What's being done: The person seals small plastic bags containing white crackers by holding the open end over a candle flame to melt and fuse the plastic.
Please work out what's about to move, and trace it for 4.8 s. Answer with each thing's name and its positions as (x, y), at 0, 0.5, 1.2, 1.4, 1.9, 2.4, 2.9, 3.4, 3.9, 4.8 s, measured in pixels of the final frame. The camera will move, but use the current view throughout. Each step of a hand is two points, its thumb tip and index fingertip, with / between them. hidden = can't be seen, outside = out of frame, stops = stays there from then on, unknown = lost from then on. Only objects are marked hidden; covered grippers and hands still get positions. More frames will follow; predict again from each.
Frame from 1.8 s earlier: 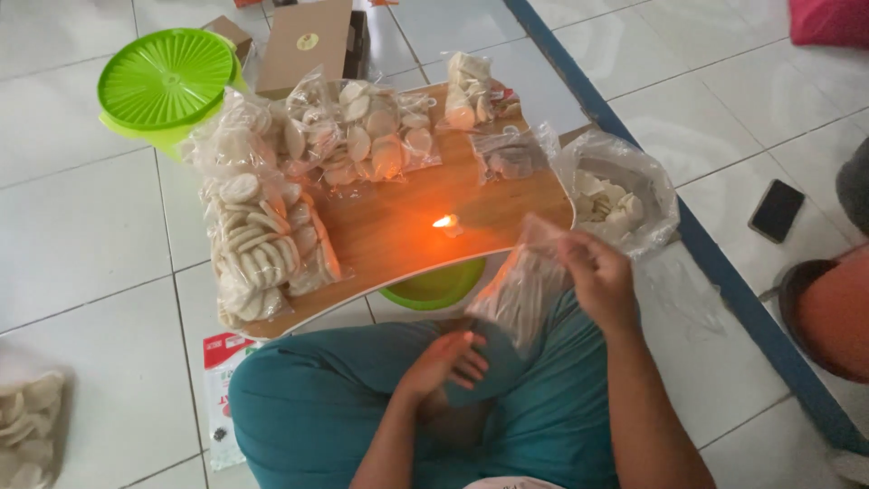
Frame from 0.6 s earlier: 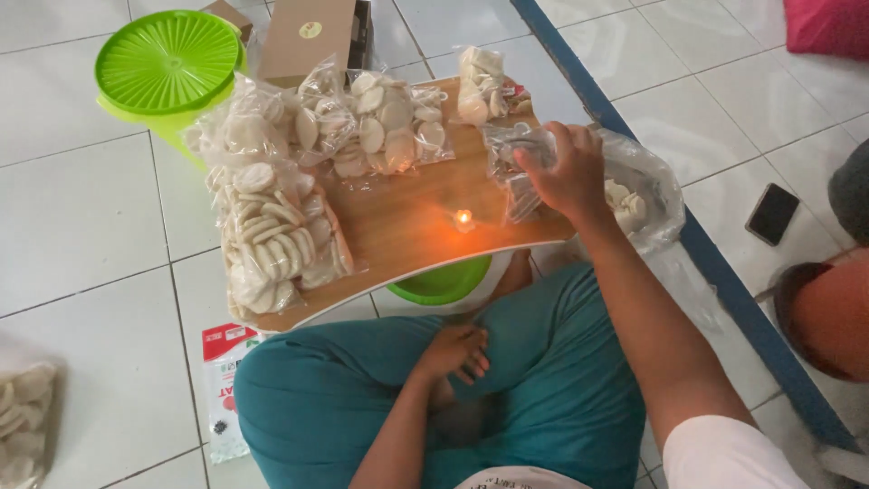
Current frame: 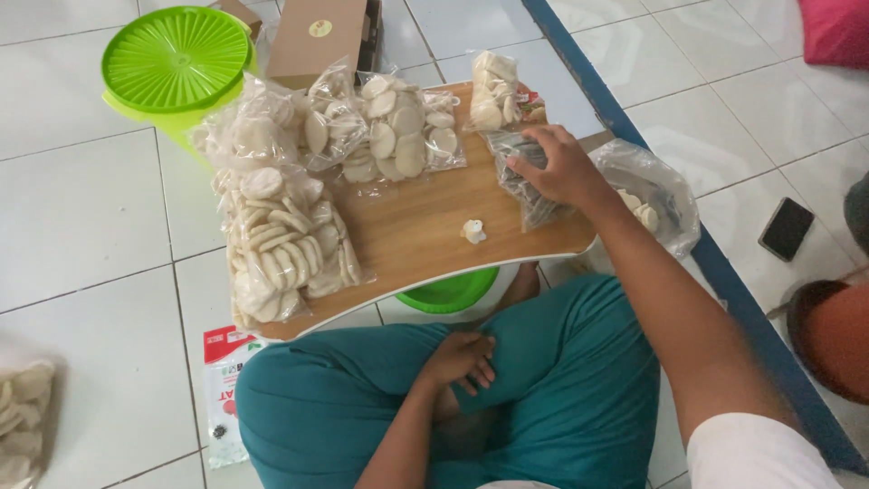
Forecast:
small bag of stacked white crackers: (494, 91) (498, 95) (546, 53) (557, 158) (462, 322) (415, 321) (479, 410) (470, 382) (486, 376) (474, 389)
left hand: (493, 343)/(493, 359) (497, 342)/(490, 364) (499, 344)/(504, 352) (479, 328)/(490, 307) (420, 316)/(435, 289) (318, 310)/(345, 296) (498, 427)/(474, 339) (479, 381)/(477, 367) (477, 373)/(472, 363) (468, 347)/(470, 348)
right hand: (508, 160)/(523, 136) (478, 101)/(532, 113) (561, 93)/(580, 83) (567, 223)/(598, 199) (471, 374)/(505, 350) (480, 365)/(492, 312) (477, 403)/(471, 382) (484, 396)/(483, 376) (507, 364)/(504, 366) (495, 196)/(458, 201)

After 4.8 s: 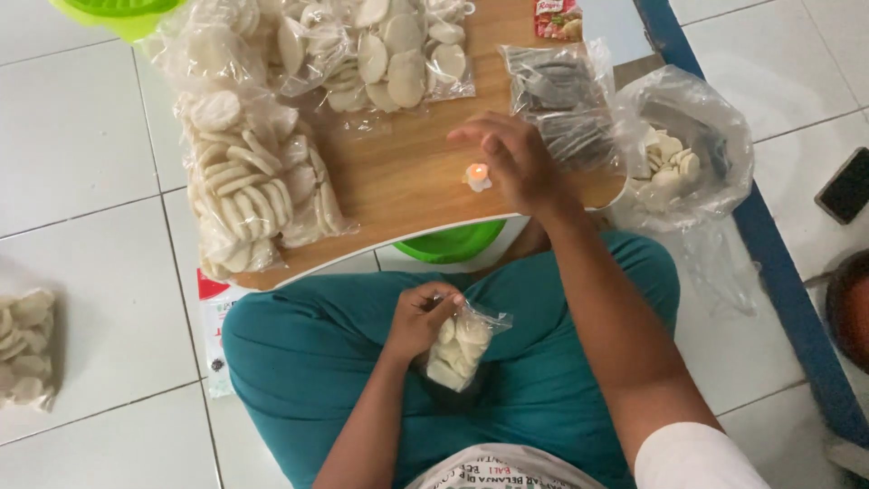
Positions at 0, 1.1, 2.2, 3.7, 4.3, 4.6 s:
small bag of stacked white crackers: (462, 345) (457, 352) (452, 364) (448, 366) (445, 366) (450, 359)
small white candle: (478, 177) (478, 177) (464, 178) (430, 194) (407, 207) (407, 207)
left hand: (459, 300)/(460, 302) (465, 302)/(465, 303) (467, 312)/(467, 314) (464, 316)/(465, 316) stops
right hand: (494, 138)/(452, 141) (486, 191)/(505, 150) (466, 194)/(498, 143) (435, 205)/(458, 161) (466, 202)/(473, 146) (481, 226)/(446, 174)

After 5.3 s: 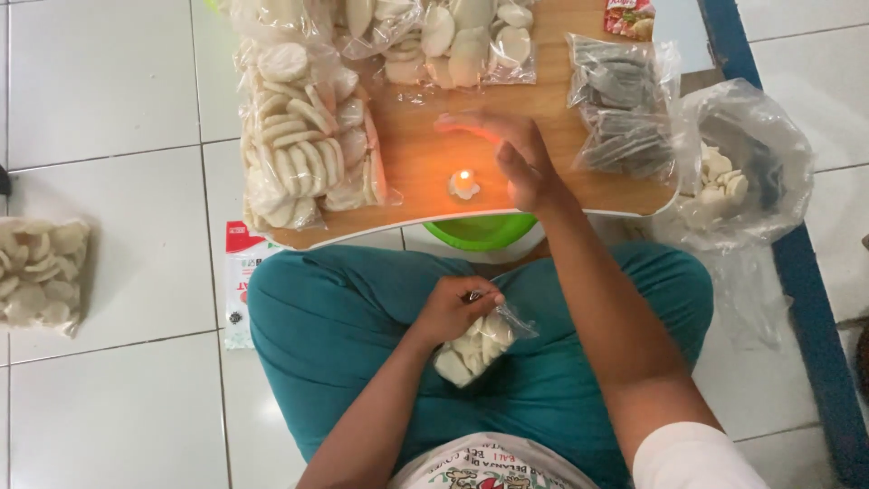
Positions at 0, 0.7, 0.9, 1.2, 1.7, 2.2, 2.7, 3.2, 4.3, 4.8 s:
small bag of stacked white crackers: (477, 346) (476, 343) (476, 342) (477, 342) (497, 305) (468, 271) (481, 231) (460, 232) (479, 228) (486, 217)
left hand: (499, 301)/(499, 301) (501, 300)/(503, 302) (503, 299)/(504, 302) (501, 300)/(502, 304) (481, 274)/(488, 276) (448, 207)/(449, 215) (452, 200)/(460, 209) (422, 193)/(431, 200) (441, 186)/(443, 204) (458, 226)/(458, 209)
right hand: (511, 149)/(442, 123) (519, 141)/(441, 117) (520, 142)/(443, 116) (522, 141)/(447, 115) (562, 137)/(511, 98) (490, 223)/(483, 225) (505, 189)/(501, 193) (488, 202)/(486, 196) (523, 176)/(526, 182) (528, 203)/(508, 206)

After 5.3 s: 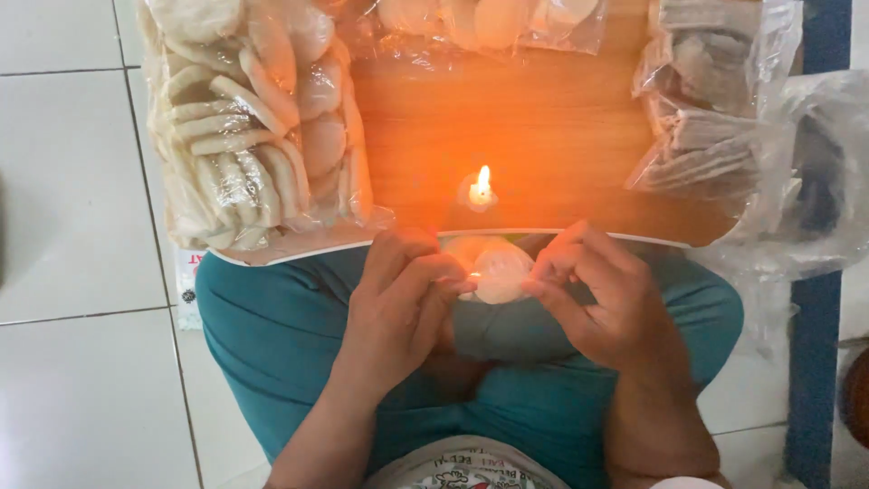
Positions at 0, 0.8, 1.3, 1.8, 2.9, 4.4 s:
small bag of stacked white crackers: (494, 272) (471, 261) (469, 267) (496, 290) (447, 325) (457, 383)
left hand: (471, 275)/(463, 275) (419, 229)/(431, 244) (396, 229)/(411, 245) (431, 221)/(441, 239) (371, 241)/(376, 262) (370, 281)/(385, 292)
right hand: (527, 277)/(538, 283) (521, 225)/(519, 236) (507, 212)/(500, 223) (546, 208)/(534, 218) (486, 214)/(474, 226) (498, 239)/(490, 257)

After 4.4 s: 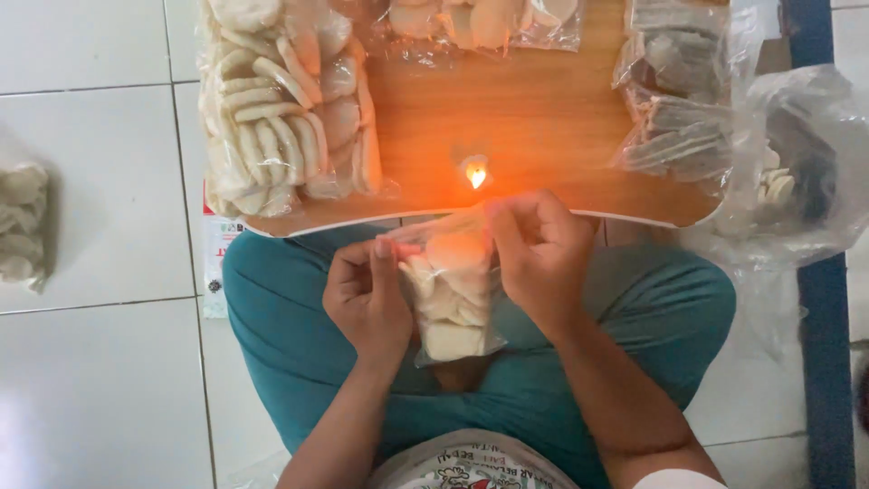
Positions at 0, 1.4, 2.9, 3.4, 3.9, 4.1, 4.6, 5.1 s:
small bag of stacked white crackers: (452, 289) (536, 385) (707, 47) stops
small bag of round white crackers: (550, 19) (550, 19) (550, 19) (550, 19) (550, 19) (550, 19) outside outside
left hand: (381, 244)/(394, 258) (482, 319)/(487, 316) (524, 316)/(512, 329) (525, 308)/(514, 317) (520, 323)/(509, 334) (520, 319)/(514, 329) (522, 308)/(506, 327) (516, 307)/(497, 330)
right hand: (493, 206)/(486, 222) (527, 330)/(522, 325) outside unknown

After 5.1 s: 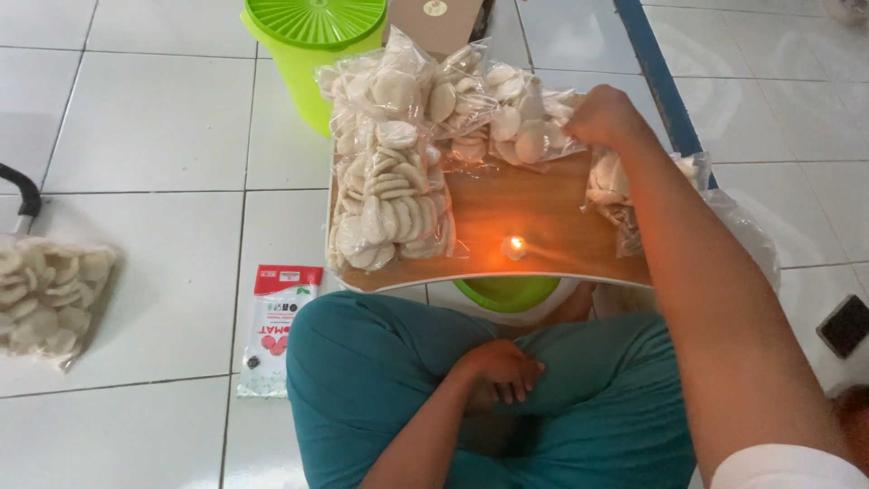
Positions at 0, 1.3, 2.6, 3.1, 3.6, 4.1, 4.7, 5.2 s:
small bag of round white crackers: (558, 122) (617, 370) (530, 392) (532, 385) (561, 371) (533, 357) (540, 333) (547, 320)
left hand: (541, 370)/(526, 392) (489, 339)/(500, 341) (530, 401)/(483, 321) (522, 400)/(520, 369) (558, 388)/(550, 385) (513, 311)/(516, 313) (516, 281)/(524, 296) (528, 267)/(532, 300)
right hand: (571, 133)/(593, 130) (706, 369)/(705, 351) (561, 395)/(585, 350) (546, 404)/(558, 366) (589, 390)/(600, 383) (577, 313)/(572, 315) (583, 297)/(576, 292) (592, 284)/(578, 295)

